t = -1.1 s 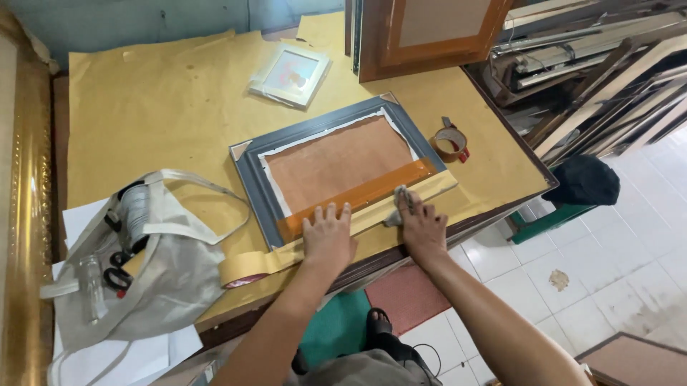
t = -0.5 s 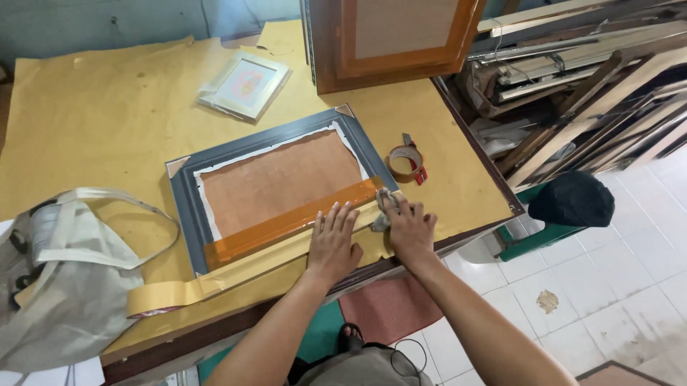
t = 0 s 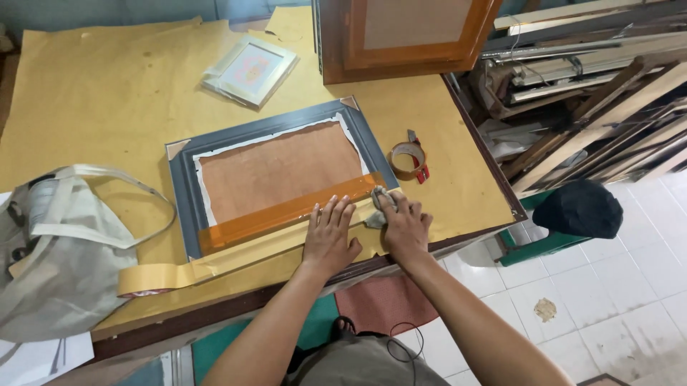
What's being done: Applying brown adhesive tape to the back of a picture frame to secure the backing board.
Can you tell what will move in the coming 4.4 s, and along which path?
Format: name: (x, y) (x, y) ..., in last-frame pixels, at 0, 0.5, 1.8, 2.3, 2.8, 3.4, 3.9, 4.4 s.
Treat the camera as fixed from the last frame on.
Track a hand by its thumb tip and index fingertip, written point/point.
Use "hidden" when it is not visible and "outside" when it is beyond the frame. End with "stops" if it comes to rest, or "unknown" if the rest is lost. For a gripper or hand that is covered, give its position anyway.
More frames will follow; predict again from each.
gray cloth rag: (377, 209) (375, 210) (445, 227) stops
red utility knife: (419, 158) (419, 158) (424, 150) (415, 163) (212, 261) (185, 281) (187, 309) (198, 248)
left hand: (353, 242)/(353, 205) (361, 236)/(366, 202) (360, 242)/(360, 207) (263, 245)/(253, 214) (156, 262)/(149, 250) (145, 266)/(145, 268) (148, 262)/(146, 270) (149, 295)/(137, 298)
right hand: (387, 225)/(378, 198) (387, 228)/(375, 200) (427, 169)/(437, 161) (404, 180)/(404, 188) (206, 282)/(221, 273) (181, 307)/(197, 296) (181, 337)/(200, 324) (202, 261)/(215, 250)

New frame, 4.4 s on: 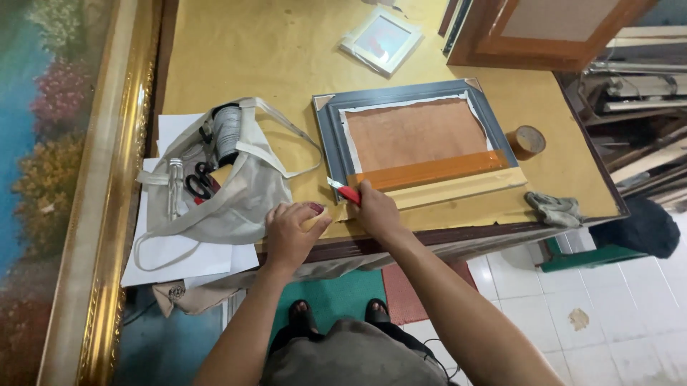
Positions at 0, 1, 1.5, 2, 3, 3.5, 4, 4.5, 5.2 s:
gray picture frame with brown backing: (415, 140) (415, 140) (415, 140) (415, 140) (415, 140) (415, 140) (423, 145) (422, 142) (443, 77)
red utility knife: (346, 192) (413, 219) (466, 171) (517, 164) (579, 118) (561, 119) (544, 119) (544, 119) hidden
yellowish tan tape roll: (311, 220) (395, 241) (476, 188) (522, 143) (599, 131) (606, 137) stops
left hand: (332, 219)/(316, 221) (392, 233)/(382, 241) (462, 186)/(454, 192) (503, 123)/(500, 141) (548, 136)/(531, 126) (473, 129)/(455, 121) (343, 168)/(319, 166) (329, 145)/(317, 160) (319, 74)/(306, 100)
right hand: (351, 203)/(361, 195) (401, 227)/(390, 220) (452, 176)/(438, 179) (516, 149)/(499, 157) (576, 129)/(579, 126) (533, 101)/(528, 93) (482, 118)/(488, 105) (501, 93)/(500, 100) (564, 31)/(555, 41)

